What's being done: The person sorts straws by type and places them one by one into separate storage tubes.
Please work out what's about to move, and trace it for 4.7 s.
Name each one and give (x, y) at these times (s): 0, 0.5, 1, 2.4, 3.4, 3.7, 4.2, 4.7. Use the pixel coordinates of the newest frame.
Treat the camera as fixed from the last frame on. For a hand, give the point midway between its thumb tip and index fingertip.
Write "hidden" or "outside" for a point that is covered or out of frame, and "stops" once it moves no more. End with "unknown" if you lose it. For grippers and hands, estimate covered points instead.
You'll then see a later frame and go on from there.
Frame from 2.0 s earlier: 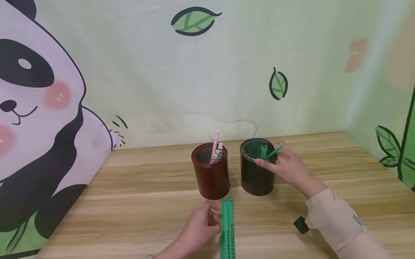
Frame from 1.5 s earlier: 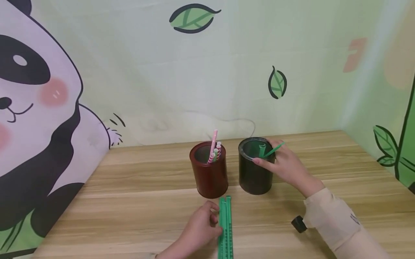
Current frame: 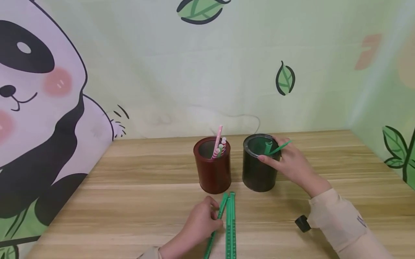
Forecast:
green wrapped straw: (216, 227) (216, 221) (218, 213) (244, 128) (260, 124) (263, 130) (263, 136) (264, 141)
left hand: (216, 209) (217, 201) (220, 193) (239, 111) (257, 110) (260, 120) (258, 132) (257, 134)

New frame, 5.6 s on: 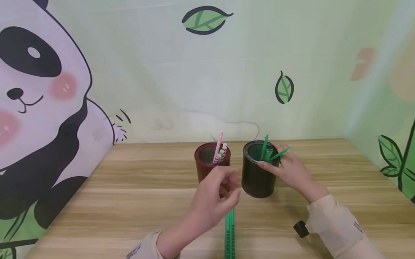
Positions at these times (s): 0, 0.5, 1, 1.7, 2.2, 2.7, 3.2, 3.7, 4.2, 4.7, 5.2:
green wrapped straw: (228, 233) (228, 233) (228, 233) (227, 235) (224, 235) (222, 235) (220, 231) (221, 220) (224, 210) (230, 190) (239, 138)
left hand: (234, 177) (220, 193) (221, 209) (223, 216) (222, 218) (222, 217) (219, 212) (220, 200) (223, 189) (227, 163) (233, 124)

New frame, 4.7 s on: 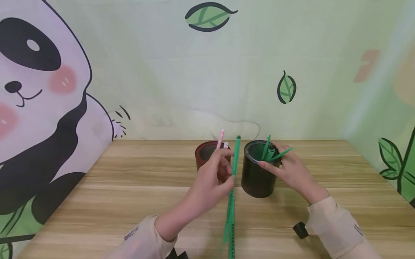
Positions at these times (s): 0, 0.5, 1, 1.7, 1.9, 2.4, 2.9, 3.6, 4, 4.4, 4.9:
green wrapped straw: (231, 190) (241, 138) (252, 120) (261, 136) (262, 139) (263, 148) (266, 155) stops
left hand: (229, 163) (236, 124) (244, 111) (254, 129) (255, 134) (258, 144) (257, 147) (247, 172) (240, 187) (235, 201) (233, 212)

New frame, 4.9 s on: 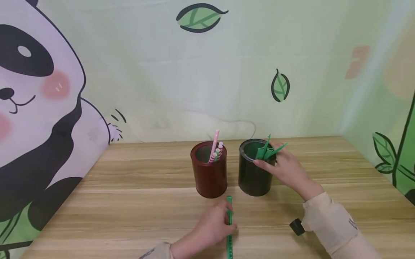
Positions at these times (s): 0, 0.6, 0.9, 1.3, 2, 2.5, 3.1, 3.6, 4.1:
green wrapped straw: (230, 228) (230, 228) (228, 227) (228, 226) (232, 220) (235, 208) (241, 162) (243, 124) (251, 127)
left hand: (230, 211) (228, 214) (227, 214) (226, 214) (231, 204) (232, 184) (236, 140) (236, 114) (244, 116)

